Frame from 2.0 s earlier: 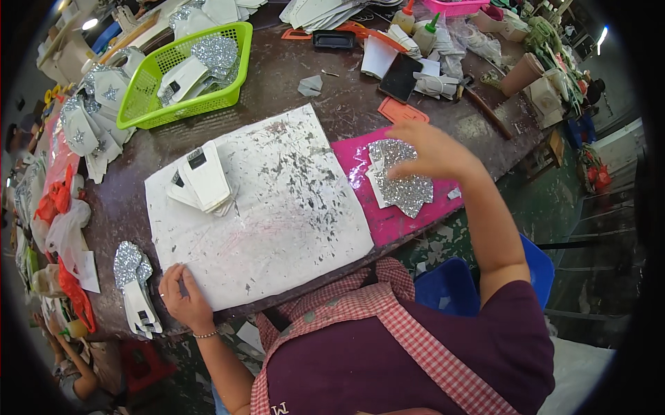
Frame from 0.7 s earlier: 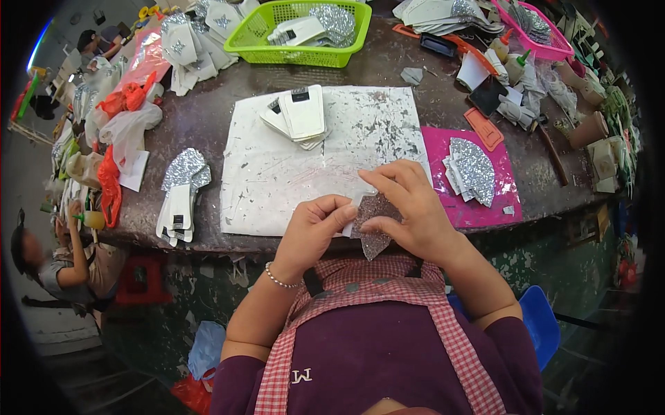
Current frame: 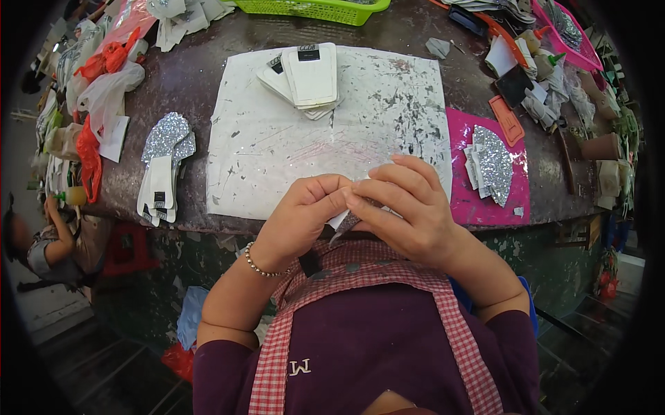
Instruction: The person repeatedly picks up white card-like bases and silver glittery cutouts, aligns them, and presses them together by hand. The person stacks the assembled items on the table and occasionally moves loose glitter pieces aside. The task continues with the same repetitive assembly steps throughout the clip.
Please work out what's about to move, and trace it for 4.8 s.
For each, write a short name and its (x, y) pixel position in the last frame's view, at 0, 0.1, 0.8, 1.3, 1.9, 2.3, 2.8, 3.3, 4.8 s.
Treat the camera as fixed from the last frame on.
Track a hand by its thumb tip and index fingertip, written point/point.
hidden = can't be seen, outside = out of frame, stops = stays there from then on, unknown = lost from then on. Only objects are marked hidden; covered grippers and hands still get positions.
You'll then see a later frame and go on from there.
silver glitter cutout: (349, 221) (348, 222) (367, 241) (359, 245) (362, 223) (370, 187) (406, 167) (397, 176) (414, 193)
white base with black label: (314, 75) (314, 75) (314, 75) (314, 75) (314, 75) (314, 75) (301, 82) (291, 89) (347, 186)
stack of white bases: (302, 81) (302, 81) (302, 81) (302, 81) (302, 81) (302, 81) (302, 81) (292, 99) (295, 103)
left hand: (351, 188)/(362, 202) (351, 189)/(362, 203) (364, 213)/(375, 228) (343, 209)/(356, 219) (343, 207)/(339, 177) (351, 184)/(348, 171) (326, 64)/(346, 52) (282, 80)/(277, 67) (353, 190)/(356, 166)
right hand: (368, 224)/(357, 200) (367, 225)/(357, 206) (374, 259)/(373, 258) (367, 253)/(366, 241) (377, 224)/(382, 212) (386, 221)/(397, 143) (400, 166)/(399, 153) (392, 177)/(388, 168) (406, 189)/(404, 177)

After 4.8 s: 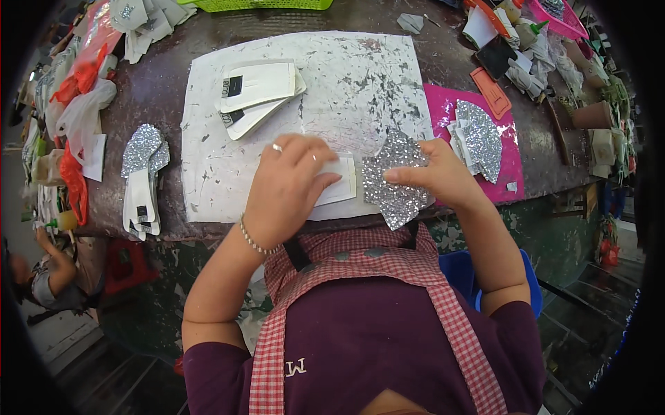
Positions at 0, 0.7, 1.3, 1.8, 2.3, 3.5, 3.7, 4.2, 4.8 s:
silver glitter cutout: (398, 177) (385, 178) (382, 181) (378, 178) (384, 215) (147, 146) (140, 154) stops
white base with black label: (324, 178) (314, 174) (312, 178) (309, 173) (330, 187) (134, 211) stops
white base with black label: (260, 84) (260, 84) (260, 84) (260, 84) (260, 84) (260, 84) (260, 84) (267, 87) (310, 156)
left hand: (332, 181)/(332, 155) (334, 205)/(342, 179) (333, 210)/(351, 181) (333, 193)/(341, 165) (338, 191)/(337, 182) (148, 152)/(128, 140) (261, 108)/(257, 92) (266, 93)/(254, 74) (313, 127)/(304, 121)
right hand: (388, 175)/(386, 162) (375, 173)/(378, 165) (374, 171)/(377, 166) (373, 172)/(377, 167) (395, 213)/(394, 189) (370, 180)/(364, 155) (369, 178)/(364, 159) (267, 192)/(255, 146) (436, 104)/(433, 79)

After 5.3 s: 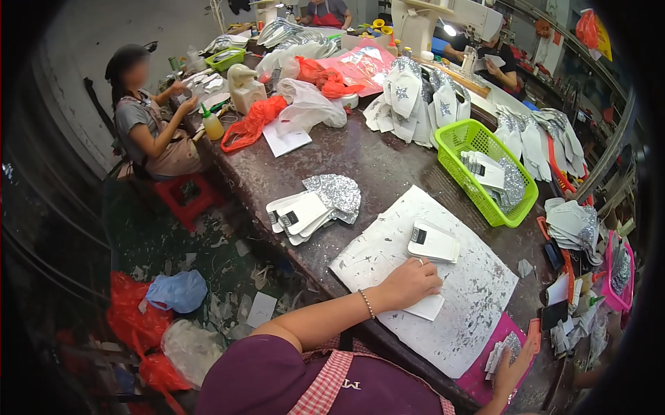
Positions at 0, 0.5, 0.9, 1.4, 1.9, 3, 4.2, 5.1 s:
silver glitter cutout: (508, 353) (508, 353) (511, 360) (520, 362) (502, 340) (442, 372) (434, 368) (461, 314)
left hand: (435, 293)/(438, 283) (478, 358)/(488, 348) (481, 358)/(505, 342) (497, 362)/(524, 338) (476, 330)/(475, 332) (446, 356)/(436, 367) (423, 356)/(424, 355) (420, 313)/(428, 307)
right hand: (506, 352)/(527, 338) (503, 358)/(522, 349) (503, 359)/(520, 356) (506, 364)/(515, 362) (497, 340)/(505, 330) (424, 382)/(435, 388) (426, 371)/(437, 367) (457, 320)/(459, 313)

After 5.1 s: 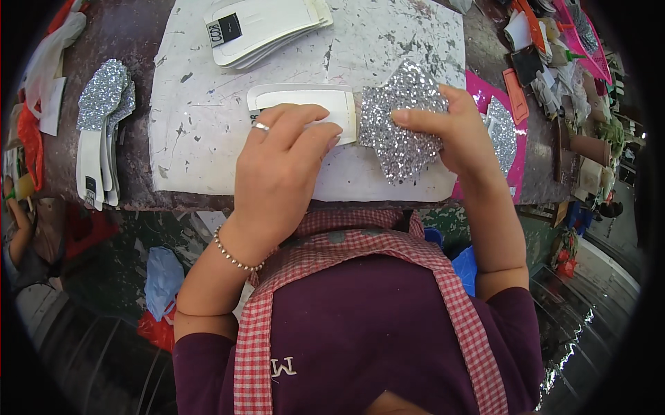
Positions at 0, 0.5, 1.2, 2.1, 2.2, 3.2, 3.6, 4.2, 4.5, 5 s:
white base with black label: (303, 109) (298, 111) (297, 112) (290, 153) (290, 148) (370, 253) (353, 259) (173, 201) (87, 183) (89, 169)
silver glitter cutout: (403, 122) (390, 115) (389, 117) (388, 132) (385, 132) (426, 192) (391, 171) (168, 47) (105, 92) (102, 96)
left hand: (326, 142)/(331, 129) (322, 145)/(328, 132) (325, 150)/(349, 116) (322, 169)/(348, 145) (322, 167)/(348, 141) (391, 230)/(379, 216) (374, 224)/(364, 196) (138, 136)/(139, 127) (100, 109)/(81, 101) (349, 35)/(338, 0)
right hand: (399, 118)/(394, 100) (382, 110)/(379, 100) (384, 109)/(381, 102) (383, 114)/(371, 100) (382, 114)/(371, 103) (423, 250)/(420, 227) (392, 226)/(385, 205) (360, 165)/(352, 125) (345, 136)/(343, 108) (341, 142)/(337, 115)

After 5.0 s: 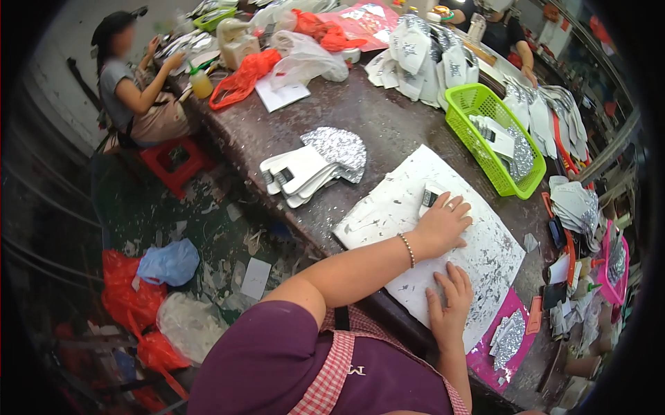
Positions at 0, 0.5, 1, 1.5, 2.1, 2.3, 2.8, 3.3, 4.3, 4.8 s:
white base with black label: (434, 202) (434, 202) (434, 202) (445, 209) (444, 221) (439, 223) (443, 264) (438, 242) (423, 258) (423, 258)
left hand: (469, 240)/(476, 219) (465, 237)/(475, 215) (461, 212)/(470, 194) (443, 201)/(443, 192) (456, 256)/(455, 238) (463, 241)/(456, 229) (428, 266)/(433, 254) (433, 232)/(432, 224) (513, 322)/(508, 323) (503, 320)/(507, 312)
right hand: (431, 292)/(438, 277) (428, 293)/(436, 278) (427, 291)/(435, 276) (426, 288)/(433, 274) (437, 288)/(442, 277) (460, 314)/(463, 304) (525, 335)/(526, 330) (493, 339)/(525, 324) (530, 340)/(528, 332) (514, 336)/(515, 332)

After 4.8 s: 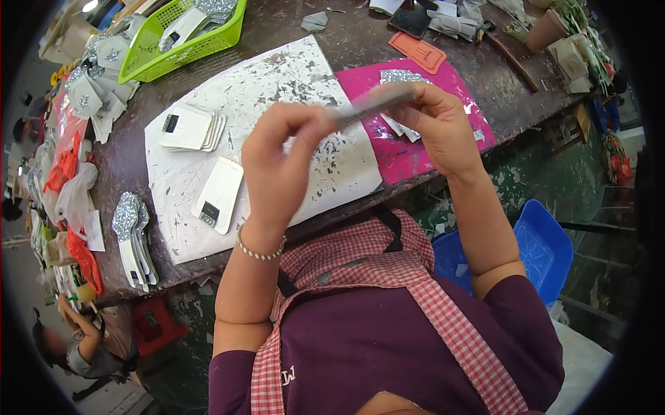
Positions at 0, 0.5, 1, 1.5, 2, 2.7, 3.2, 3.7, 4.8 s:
white base with black label: (218, 194) (218, 194) (218, 194) (218, 194) (218, 194) (218, 194) (225, 187) (253, 193) (243, 199)
silver glitter cutout: (369, 106) (353, 158) (341, 157) (337, 187) (310, 209) (314, 223) (308, 174) (305, 155) (299, 160)
left hand: (334, 128)/(329, 113) (305, 183)/(299, 166) (302, 178)/(301, 163) (299, 194)/(308, 180) (269, 183)/(286, 189) (301, 225)/(296, 205) (241, 190)/(224, 176) (256, 208)/(260, 186) (265, 215)/(276, 177)
right hand: (395, 108)/(390, 104) (380, 145)/(371, 143) (372, 139)/(351, 136) (360, 175)/(347, 166) (312, 218)/(276, 189) (312, 215)/(310, 198) (303, 161)/(297, 144) (283, 155)/(285, 140) (282, 158)/(287, 143)

